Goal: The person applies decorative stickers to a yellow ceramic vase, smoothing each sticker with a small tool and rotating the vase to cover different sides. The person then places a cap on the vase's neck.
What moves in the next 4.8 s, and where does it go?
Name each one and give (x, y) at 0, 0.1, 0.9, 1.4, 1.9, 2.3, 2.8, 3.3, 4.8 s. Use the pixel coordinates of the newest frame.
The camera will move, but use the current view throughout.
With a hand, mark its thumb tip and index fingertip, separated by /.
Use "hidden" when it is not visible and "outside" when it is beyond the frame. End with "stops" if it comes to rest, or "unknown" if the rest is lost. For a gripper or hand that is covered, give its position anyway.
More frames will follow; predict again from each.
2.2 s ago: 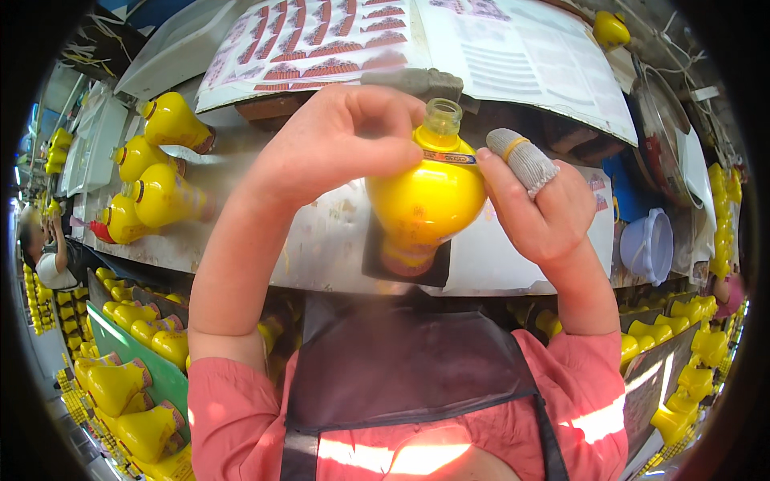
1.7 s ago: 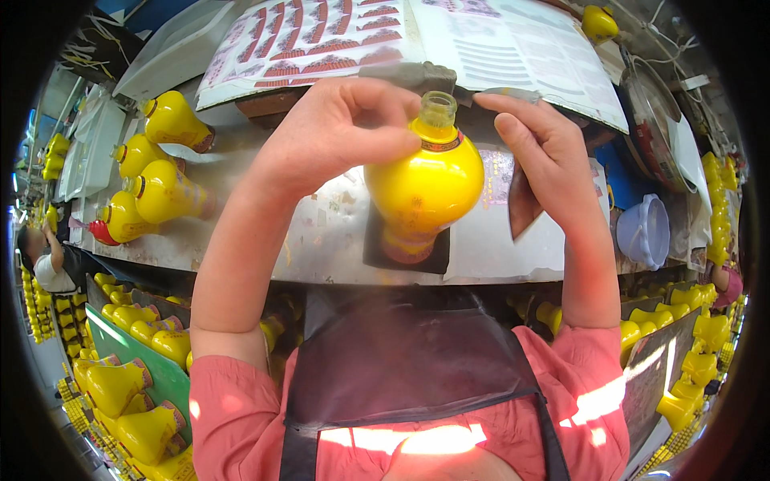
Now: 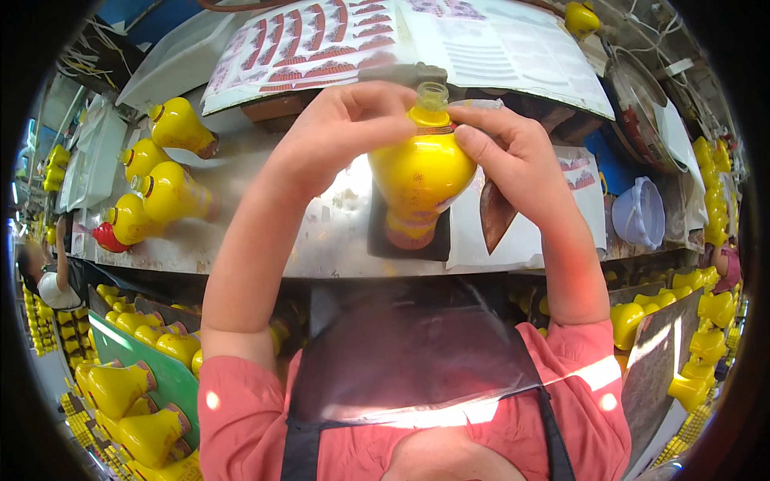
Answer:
narrow patterned decal strip: (434, 130) (434, 130) (497, 137) (498, 166) (467, 169) (394, 144) (419, 132) (422, 126) (429, 120)
brown pointed scraper tool: (494, 214) (495, 216) (554, 233) (560, 249) (553, 245) (513, 198) (500, 205) (500, 199) (505, 175)
left hand: (410, 128)/(398, 132) (412, 132)/(398, 135) (439, 106)/(424, 88) (428, 107)/(420, 91) (402, 89)/(408, 82) (375, 90)/(406, 101) (399, 130)/(403, 125) (390, 124)/(385, 128) (403, 113)/(394, 123)
right hand: (460, 128)/(454, 125) (457, 131)/(453, 116) (510, 152)/(511, 147) (520, 185)/(520, 186) (499, 175)/(499, 168) (432, 138)/(427, 132) (443, 137)/(444, 136) (455, 126)/(463, 133) (456, 99)/(450, 92)

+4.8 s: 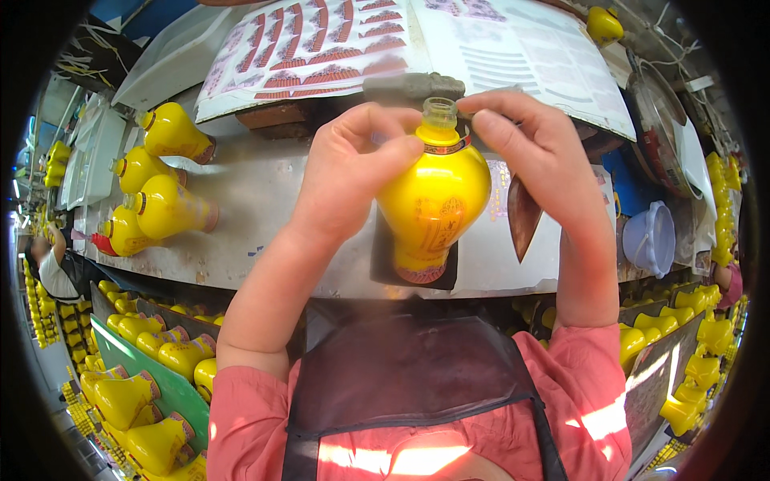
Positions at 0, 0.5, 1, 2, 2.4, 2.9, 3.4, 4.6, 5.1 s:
yellow ceramic vase: (432, 198) (431, 208) (434, 206) (426, 211) (426, 215) (430, 217) (436, 213) (430, 221) (436, 223)
narrow patterned decal strip: (443, 149) (437, 161) (449, 161) (430, 172) (432, 179) (440, 182) (446, 177) (445, 175) (456, 179)
brown pointed scraper tool: (522, 216) (511, 231) (524, 232) (513, 234) (515, 242) (517, 249) (519, 250) (515, 257) (506, 260)
left hand: (413, 140)/(402, 150) (416, 154)/(404, 160) (421, 157)/(406, 159) (402, 164)/(395, 160) (400, 162)/(397, 156) (412, 159)/(411, 151) (411, 131)/(417, 123) (444, 151)/(434, 118) (443, 173)/(436, 142)
right hand: (474, 126)/(467, 113) (454, 155)/(454, 143) (471, 155)/(478, 158) (450, 173)/(448, 151) (457, 179)/(453, 151) (462, 183)/(457, 152) (467, 183)/(465, 151) (464, 177)/(472, 172) (475, 173)/(477, 171)

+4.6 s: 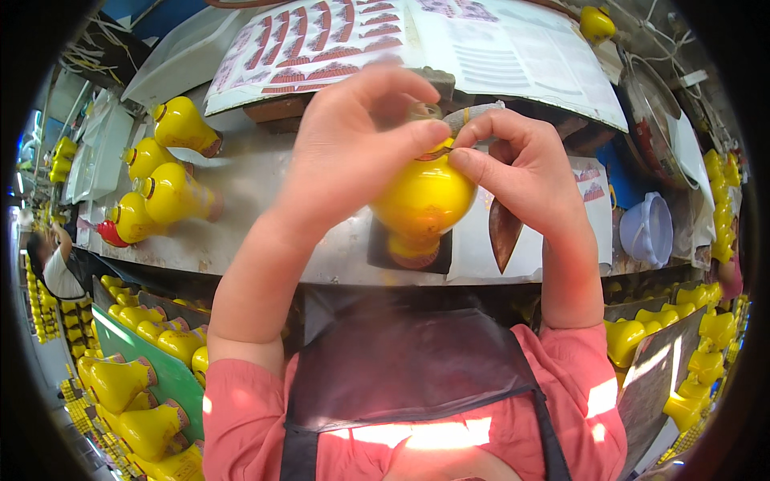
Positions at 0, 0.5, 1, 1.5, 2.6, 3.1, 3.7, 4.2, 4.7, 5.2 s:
yellow ceramic vase: (422, 196) (427, 196) (423, 196) (416, 184) (415, 170) (412, 168) (413, 164) (415, 163) (415, 160) (412, 169)
narrow patterned decal strip: (436, 154) (445, 155) (441, 160) (415, 151) (413, 129) (408, 126) (410, 117) (410, 116) (413, 114) (410, 128)
brown pointed scraper tool: (504, 230) (496, 234) (495, 235) (484, 211) (479, 195) (479, 189) (480, 180) (485, 177) (492, 177) (479, 216)
left hand: (434, 131)/(425, 103) (431, 147)/(425, 122) (427, 150)/(422, 122) (398, 143)/(404, 105) (401, 134)/(399, 84) (401, 122)/(405, 82) (398, 117)/(401, 69) (396, 110)/(401, 68) (396, 108)/(403, 70) (407, 102)/(403, 82)
right hand: (452, 154)/(461, 151) (462, 150)/(465, 150) (458, 152)/(457, 153) (444, 137)/(436, 120) (440, 117)/(429, 108) (425, 119)/(428, 109) (419, 104)/(422, 99) (422, 106)/(425, 97) (451, 100)/(439, 87) (457, 136)/(440, 112)

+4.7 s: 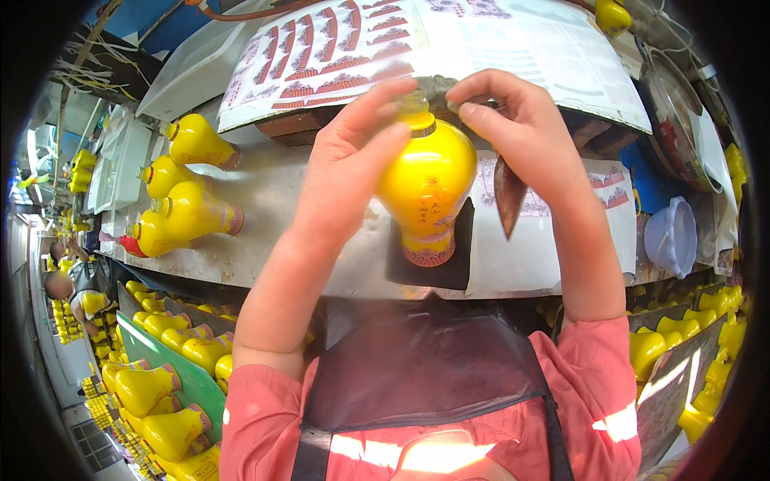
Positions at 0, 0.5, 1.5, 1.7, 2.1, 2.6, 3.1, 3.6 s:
yellow ceramic vase: (426, 180) (423, 192) (430, 206) (428, 206) (429, 205) (426, 213) (429, 221) (430, 210)
narrow patterned decal strip: (422, 131) (418, 149) (432, 164) (437, 160) (434, 160) (424, 174) (437, 186) (440, 170)
brown pointed scraper tool: (508, 196) (492, 241) (498, 253) (496, 251) (497, 250) (485, 274) (488, 276) (495, 245)
left hand: (404, 126)/(410, 84) (413, 120)/(408, 98) (428, 152)/(423, 115) (428, 168)/(424, 115) (421, 164)/(423, 112) (430, 143)/(424, 114) (437, 164)/(424, 146) (424, 177)/(424, 127)
right hand: (462, 114)/(450, 99) (469, 154)/(449, 130) (459, 159)/(448, 137) (452, 162)/(446, 139) (452, 160)/(446, 137) (465, 192)/(450, 176) (475, 191)/(464, 179) (459, 161)/(454, 132)

